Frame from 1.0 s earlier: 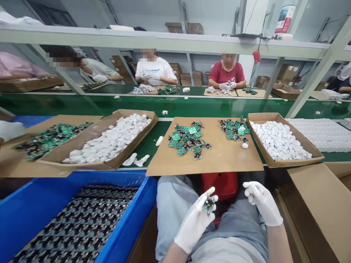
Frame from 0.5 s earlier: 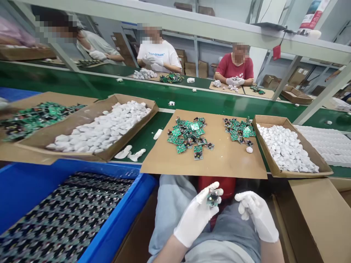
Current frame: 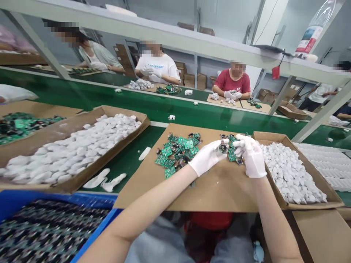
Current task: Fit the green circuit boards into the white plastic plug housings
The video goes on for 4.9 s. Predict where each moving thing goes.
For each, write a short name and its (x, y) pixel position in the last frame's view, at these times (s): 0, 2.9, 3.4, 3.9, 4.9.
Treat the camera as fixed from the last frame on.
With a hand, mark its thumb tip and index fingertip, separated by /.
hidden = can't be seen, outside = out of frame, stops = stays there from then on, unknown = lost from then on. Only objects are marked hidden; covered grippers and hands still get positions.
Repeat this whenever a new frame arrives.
green circuit board: (223, 148) hidden hidden (215, 147) (214, 142)
right hand: (243, 140)/(236, 140) (221, 136)/(220, 132) (220, 139)/(218, 137) (230, 136)/(226, 135) (222, 142)/(218, 144)

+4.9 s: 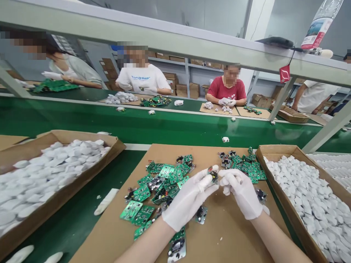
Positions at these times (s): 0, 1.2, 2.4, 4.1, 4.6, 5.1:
green circuit board: (213, 175) (215, 193) (214, 189) (218, 203) (218, 207) (221, 211)
left hand: (215, 174)/(219, 168) (218, 180)/(221, 189) (214, 184)/(222, 171) (224, 197)/(230, 194) (224, 201)/(223, 222) (229, 204)/(221, 224)
right hand: (226, 174)/(220, 174) (222, 187)/(218, 182) (221, 193)/(220, 177) (219, 200)/(218, 179) (222, 200)/(212, 189) (221, 197)/(206, 196)

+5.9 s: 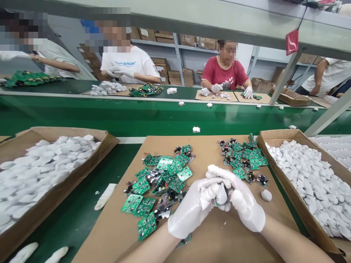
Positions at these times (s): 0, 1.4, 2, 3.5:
green circuit board: (226, 197) (223, 200) (220, 201) (225, 202)
left hand: (225, 187)/(218, 209) (218, 195)/(218, 203) (224, 193)/(215, 205) (231, 189)/(226, 207)
right hand: (226, 203)/(209, 170) (209, 210)/(215, 172) (212, 213)/(217, 177) (219, 195)/(221, 191)

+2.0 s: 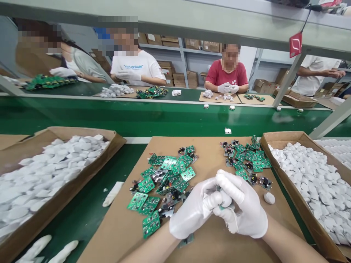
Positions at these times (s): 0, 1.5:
left hand: (227, 193)/(217, 205) (234, 190)/(229, 208)
right hand: (215, 213)/(220, 178) (222, 196)/(223, 192)

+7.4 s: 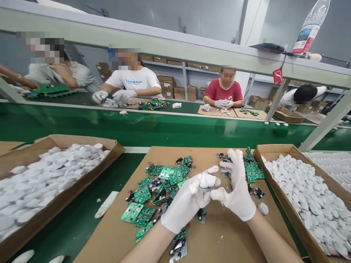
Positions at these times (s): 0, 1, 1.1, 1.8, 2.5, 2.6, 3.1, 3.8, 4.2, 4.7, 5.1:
green circuit board: (207, 186) (211, 195) (210, 195) (212, 182) (210, 185) (211, 185) (211, 186) (210, 186) (210, 188) (210, 186) (210, 189)
white plastic housing half: (208, 180) (207, 193) (206, 193) hidden hidden hidden hidden hidden hidden hidden hidden
left hand: (205, 178)/(213, 178) (218, 184)/(199, 198) (216, 184)/(202, 197) (205, 180)/(210, 196) (212, 179)/(218, 188) (214, 180)/(219, 186) (207, 181)/(211, 198) (211, 180)/(210, 198) (210, 177)/(210, 197) (213, 178)/(201, 199) (213, 182)/(211, 195)
right hand: (209, 195)/(232, 152) (200, 206)/(200, 175) (199, 202)/(200, 175) (204, 196)/(211, 167) (208, 195)/(214, 182) (208, 195)/(215, 181) (220, 190)/(215, 184) (211, 189)/(216, 185) (208, 201)/(207, 177) (207, 200)/(213, 169) (205, 200)/(212, 168)

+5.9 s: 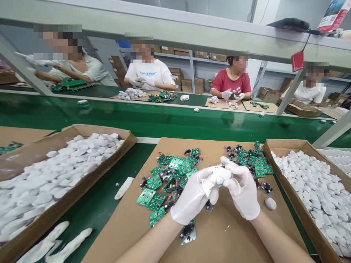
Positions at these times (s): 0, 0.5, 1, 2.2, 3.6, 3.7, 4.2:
green circuit board: (220, 173) (218, 168) (220, 179) (220, 184) (229, 132) (229, 130) (234, 137)
white plastic housing half: (222, 175) (222, 175) (222, 178) (221, 182) (226, 132) (226, 129) (234, 136)
left hand: (225, 175)/(219, 185) (221, 174)/(224, 161) (218, 172)/(220, 184) (217, 179)/(220, 186) (202, 155)/(207, 163) (203, 155)/(209, 160) (211, 215)/(222, 200)
right hand: (222, 182)/(226, 171) (221, 179)/(223, 166) (219, 187)/(220, 167) (220, 191)/(214, 167) (211, 149)/(210, 141) (219, 131)/(220, 128) (253, 130)/(256, 127)

